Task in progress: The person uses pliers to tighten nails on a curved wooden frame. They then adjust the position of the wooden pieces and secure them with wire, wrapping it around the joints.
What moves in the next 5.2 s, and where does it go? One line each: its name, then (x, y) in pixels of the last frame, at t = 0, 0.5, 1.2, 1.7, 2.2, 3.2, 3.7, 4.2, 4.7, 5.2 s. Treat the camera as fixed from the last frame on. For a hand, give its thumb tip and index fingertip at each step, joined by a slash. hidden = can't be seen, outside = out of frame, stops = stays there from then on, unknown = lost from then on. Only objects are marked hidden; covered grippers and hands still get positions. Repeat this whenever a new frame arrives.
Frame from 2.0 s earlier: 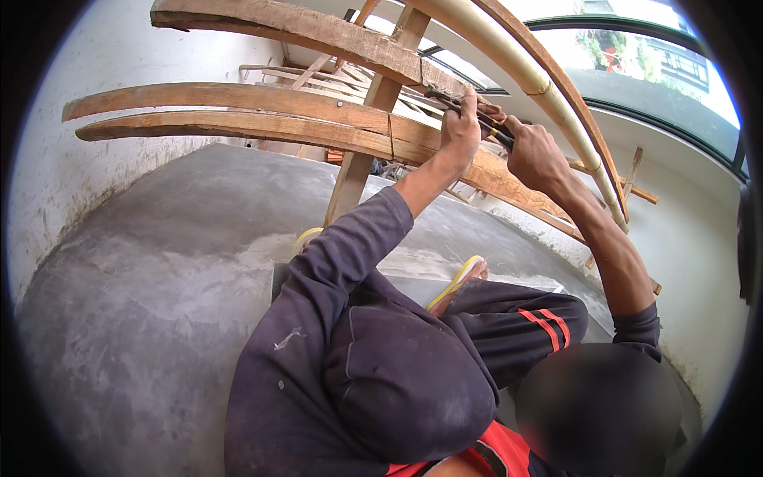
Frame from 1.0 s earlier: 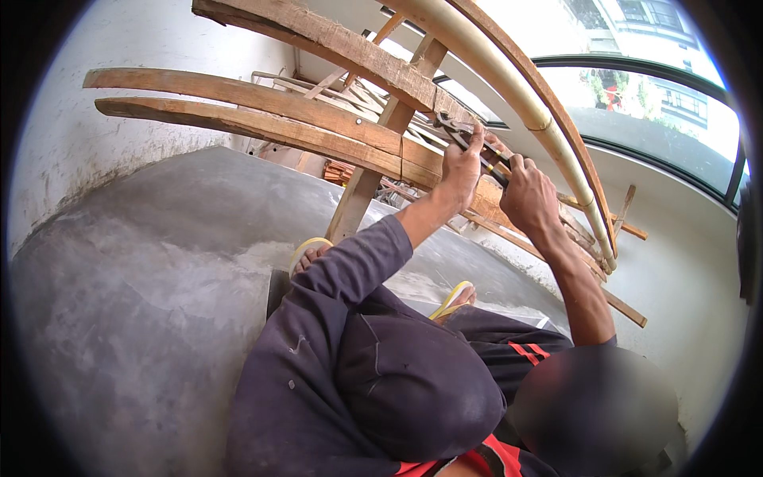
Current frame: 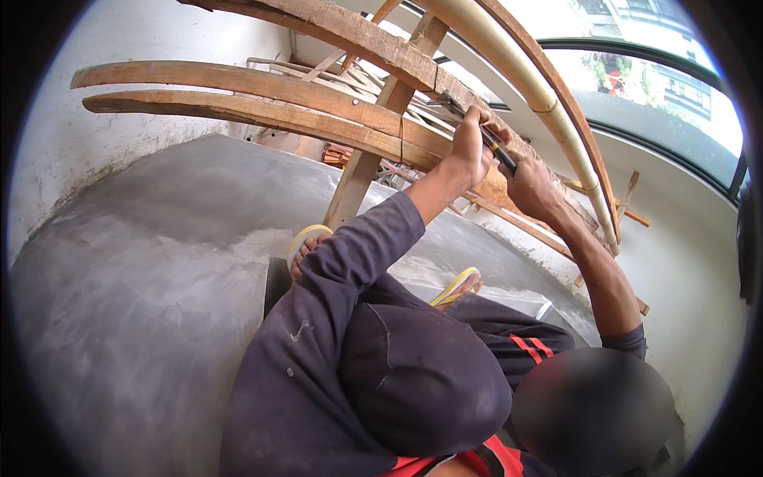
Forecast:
black-handled pincer pliers: (484, 134) (482, 129) (470, 156) (479, 141) (486, 140) (486, 137) (492, 175) (502, 210) (535, 234) (574, 244)
left hand: (483, 113)/(486, 121) (480, 110)/(483, 122) (467, 104)/(465, 130) (485, 97)/(485, 126) (500, 98)/(502, 123) (486, 101)/(494, 117) (504, 153)/(509, 168) (524, 195)/(525, 198) (546, 231)/(537, 223) (591, 250)/(582, 238)
right hand: (507, 169)/(506, 166) (508, 165)/(499, 152) (488, 207)/(471, 202) (491, 191)/(517, 184) (528, 182)/(534, 170) (526, 179)/(528, 146) (500, 234)/(519, 192) (503, 276)/(515, 245) (532, 271)/(532, 266) (551, 260)/(552, 255)

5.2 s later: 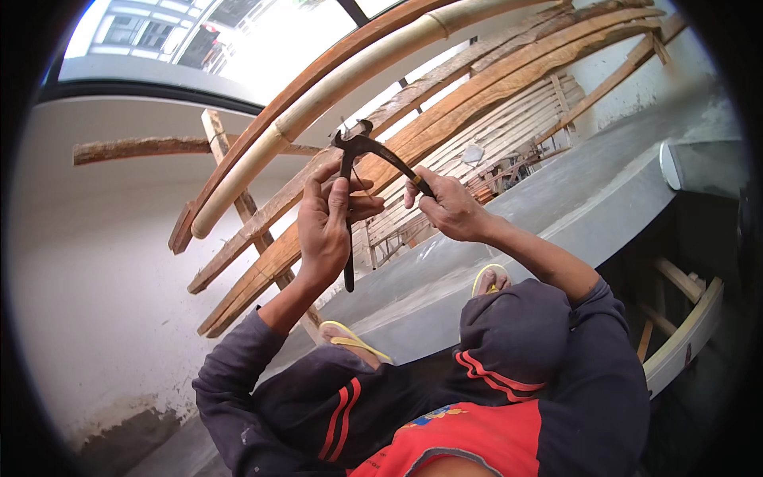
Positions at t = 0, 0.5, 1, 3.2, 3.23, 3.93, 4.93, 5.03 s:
black-handled pincer pliers: (362, 179) (501, 213) (577, 253) (305, 325) (309, 334) (314, 371) (347, 350) (347, 349)
length of thin tie wire: hidden outside outside (219, 261) (235, 260) (351, 224) (286, 270) (252, 276)
left hand: (336, 177)/(350, 169) (460, 153)/(486, 149) (591, 229)/(587, 234) (273, 325)/(284, 321) (275, 330)/(286, 327) (285, 360)/(280, 365) (345, 348)/(326, 349) (346, 348)/(329, 348)
right hand: (421, 198)/(413, 193) (518, 245)/(524, 236) (615, 368)/(636, 374) (319, 169)/(313, 160) (324, 176)/(319, 167) (387, 188)/(387, 183) (351, 220)/(348, 216) (328, 212)/(323, 208)

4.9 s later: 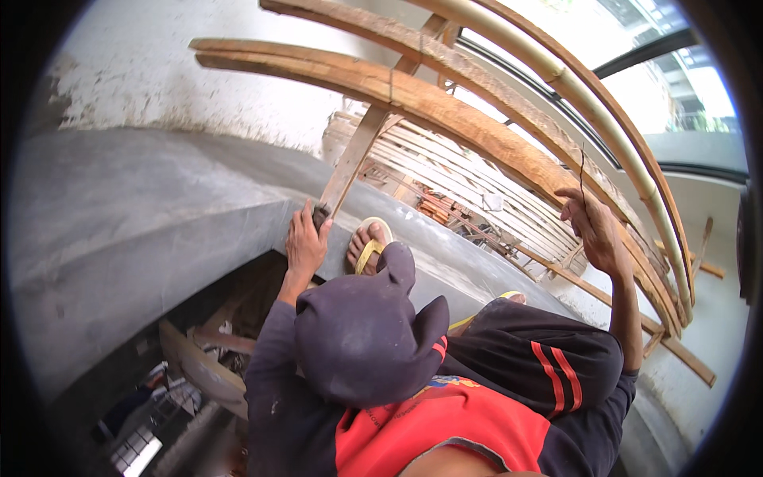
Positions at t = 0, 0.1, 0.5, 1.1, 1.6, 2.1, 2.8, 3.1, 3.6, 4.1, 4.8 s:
length of thin tie wire: (584, 197) (602, 176) (680, 140) hidden hidden hidden (588, 81) (548, 76) (556, 75) (576, 76) (595, 122)
long reddish-brown wooden beam with end block: (602, 91) (602, 91) (602, 91) (602, 91) (602, 91) (602, 91) (602, 91) (618, 97) (578, 64) (623, 79) (642, 112)
left hand: (328, 223)/(306, 202) (330, 224)/(310, 205) (336, 225)/(321, 198) (337, 225)/(319, 191) (394, 16)/(380, 5) (414, 64)/(407, 40) (392, 70)/(391, 48) (390, 71)/(390, 49) (391, 79)/(391, 53) (384, 77)/(386, 53) outside
right hand: (574, 207)/(562, 193) (596, 197)/(582, 179) (679, 117)/(655, 91) outside (512, 57)/(514, 63) (534, 80)/(537, 84) (523, 26)/(530, 29) (531, 42)/(532, 38) (543, 49)/(540, 36) (578, 54)/(580, 51) (625, 119)/(628, 163)

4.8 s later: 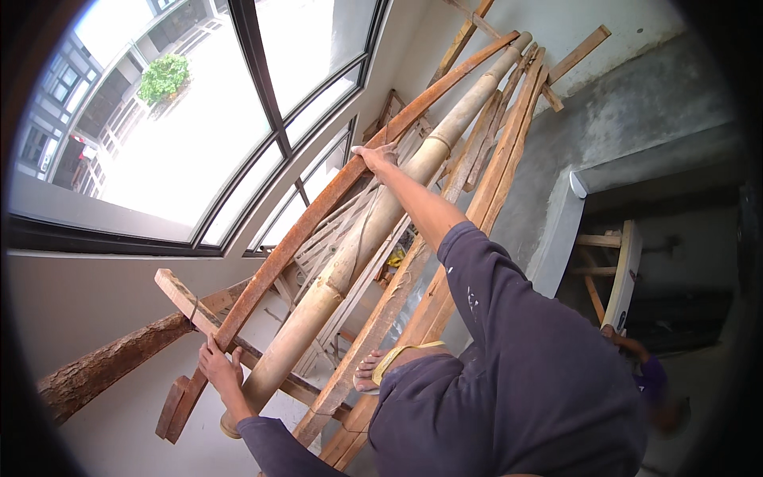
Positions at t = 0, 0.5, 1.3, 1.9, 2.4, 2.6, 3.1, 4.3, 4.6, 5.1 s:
length of thin tie wire: (367, 217) (363, 220) (374, 210) (428, 218) (351, 320) (353, 327) (353, 319) (266, 365) (265, 361) (303, 365)
long reddish-brown wooden beam with end block: (364, 157) (347, 159) (345, 160) (267, 256) stops
left hand: (232, 351)/(208, 335) (222, 350)/(207, 336) (229, 349)/(211, 334) (255, 382)/(233, 377) (271, 393)/(247, 375) (276, 401)/(253, 382) (268, 395)/(245, 379) (249, 372)/(247, 375) (252, 365)/(242, 367) (242, 373)/(237, 374)
right hand: (352, 149)/(398, 149) (348, 139)/(365, 141) (349, 140)/(365, 142) (377, 209)/(373, 202) (384, 325)/(365, 319) (384, 330)/(368, 323) (379, 317)/(365, 320) (313, 350)/(305, 344) (314, 358)/(307, 351) (330, 357)/(331, 354)

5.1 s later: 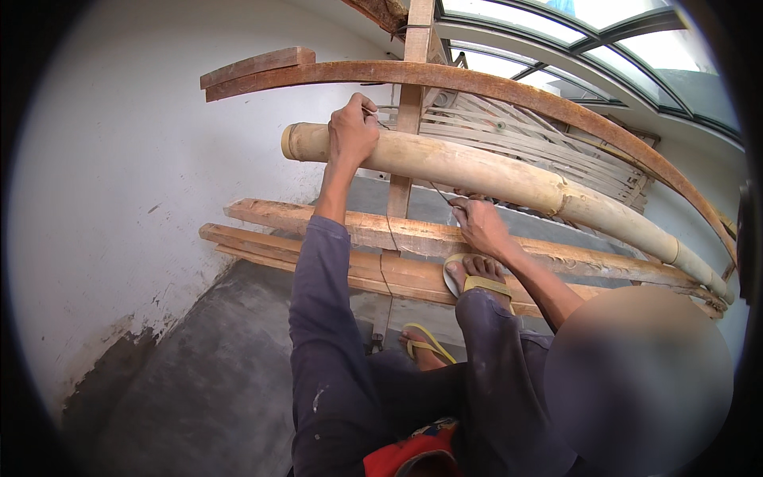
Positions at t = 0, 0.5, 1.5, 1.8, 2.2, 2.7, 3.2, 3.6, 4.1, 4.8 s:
length of thin tie wire: (432, 184) (419, 186) (386, 151) (392, 153) (393, 154) (396, 158) (398, 160) (382, 129) (398, 142) (395, 153)
left hand: (373, 116)/(367, 111) (376, 127)/(370, 135) (375, 149)/(373, 162) (399, 172)/(395, 184) (393, 182)/(392, 167) (398, 180)/(395, 169) (399, 185)/(404, 178) (364, 139)/(370, 138) (391, 126)/(378, 126) (400, 168)/(395, 161)
right hand: (456, 210)/(455, 207) (430, 207)/(429, 199) (422, 200)/(413, 189) (418, 189)/(411, 179) (417, 186)/(412, 177) (410, 178)/(406, 170) (417, 182)/(409, 175) (415, 165)/(409, 160) (410, 177)/(405, 171) (413, 171)/(413, 165)

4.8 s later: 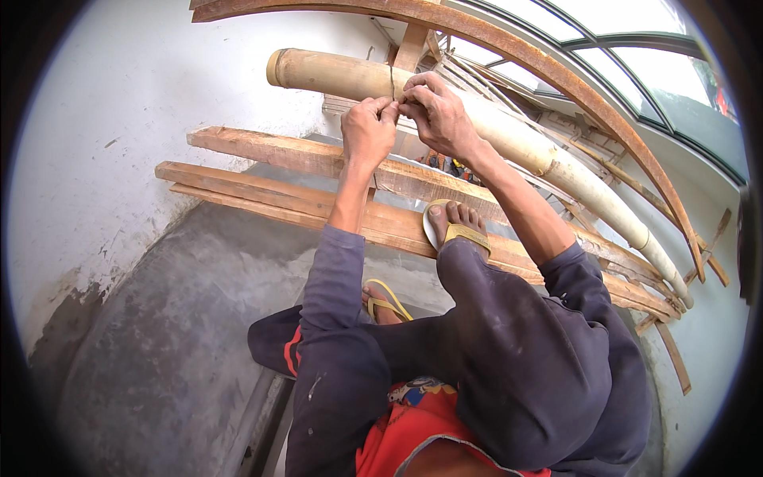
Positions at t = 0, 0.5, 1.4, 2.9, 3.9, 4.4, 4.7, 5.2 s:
length of thin tie wire: (392, 88) (396, 91) (404, 89) (404, 94) (410, 81) (410, 84) (405, 90) (405, 90)
left hand: (394, 104)/(389, 99) (402, 108)/(397, 103) (408, 104)/(398, 108) (401, 111)/(390, 112) (407, 96)/(433, 100) (413, 94)/(432, 106) (414, 98)/(399, 102) (402, 107)/(408, 107)
right hand: (408, 108)/(410, 101) (409, 100)/(409, 96) (410, 129)/(412, 127) (426, 120)/(430, 122) (439, 117)/(421, 98) (433, 119)/(421, 100) (430, 122)/(426, 110) (429, 107)/(423, 93)

